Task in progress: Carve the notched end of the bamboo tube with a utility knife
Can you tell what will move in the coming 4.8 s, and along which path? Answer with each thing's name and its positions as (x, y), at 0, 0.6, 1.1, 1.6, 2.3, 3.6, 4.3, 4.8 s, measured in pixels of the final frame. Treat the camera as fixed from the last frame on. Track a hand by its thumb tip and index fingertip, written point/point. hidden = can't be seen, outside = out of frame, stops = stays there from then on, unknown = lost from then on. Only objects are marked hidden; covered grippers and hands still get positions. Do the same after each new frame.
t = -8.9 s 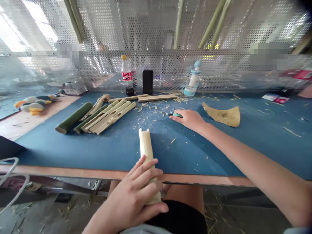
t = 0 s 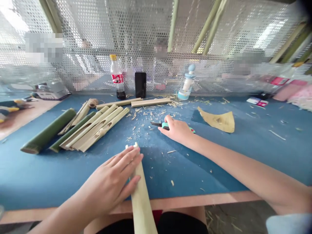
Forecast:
pale notched bamboo tube: (141, 197) (142, 204) (141, 204) (143, 201) hidden (142, 166) (128, 172) (123, 172)
teal and black utility knife: (165, 126) (165, 125) (165, 125) (165, 125) (165, 126) (157, 125) (155, 133) (154, 134)
left hand: (137, 176)/(144, 157) (138, 178)/(137, 169) (134, 176)/(133, 175) (136, 173)/(135, 156) unknown
right hand: (160, 128)/(165, 123) (162, 127)/(165, 123) (162, 128)/(165, 124) (162, 128)/(165, 124) (163, 128)/(164, 124) (155, 130)/(156, 126) (154, 138)/(157, 135) (153, 140)/(158, 136)

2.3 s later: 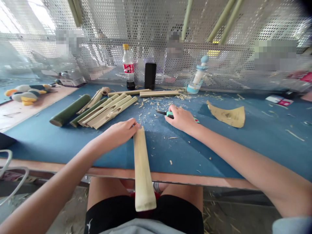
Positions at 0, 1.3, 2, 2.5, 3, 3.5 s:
pale notched bamboo tube: hidden (144, 144) (132, 146) (128, 145) (137, 159) (133, 146)
teal and black utility knife: (170, 114) (162, 111) (160, 118) (158, 119) (190, 86) (177, 97)
right hand: (167, 116)/(169, 113) (160, 115)/(161, 113) (158, 121)/(161, 121) (156, 122)/(162, 121) (183, 93)/(191, 95) (175, 102)/(179, 103)

